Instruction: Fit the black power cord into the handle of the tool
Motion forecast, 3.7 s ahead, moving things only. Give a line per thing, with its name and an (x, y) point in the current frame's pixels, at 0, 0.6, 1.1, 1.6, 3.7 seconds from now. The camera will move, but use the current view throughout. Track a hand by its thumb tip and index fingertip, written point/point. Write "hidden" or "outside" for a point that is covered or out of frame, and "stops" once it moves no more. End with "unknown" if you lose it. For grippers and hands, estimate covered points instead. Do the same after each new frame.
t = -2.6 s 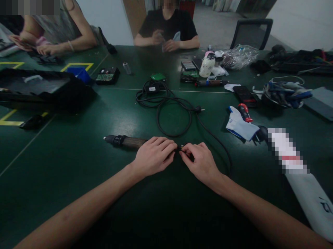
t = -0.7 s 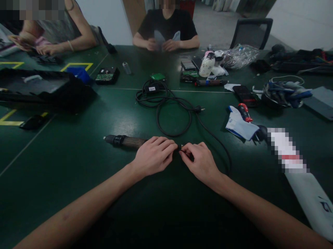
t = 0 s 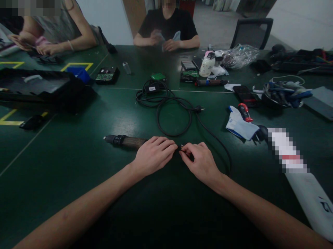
brown and black electric screwdriver: (139, 143) (139, 143) (140, 143) (140, 143) (46, 143)
black power cord: (189, 113) (189, 114) (190, 114) (190, 113) (161, 116)
left hand: (173, 152)/(177, 147) (174, 152)/(177, 147) (175, 153)/(177, 146) (174, 153)/(178, 147) (91, 118)/(85, 116)

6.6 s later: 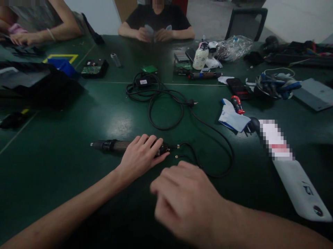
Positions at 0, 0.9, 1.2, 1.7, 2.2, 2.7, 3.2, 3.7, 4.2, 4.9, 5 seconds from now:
left hand: (164, 153)/(162, 141) (163, 150)/(165, 144) (167, 147)/(167, 143) (167, 149)/(170, 142) stops
right hand: (170, 178)/(167, 184) (174, 151)/(171, 152) (173, 147)/(173, 148) (176, 148)/(177, 150) stops

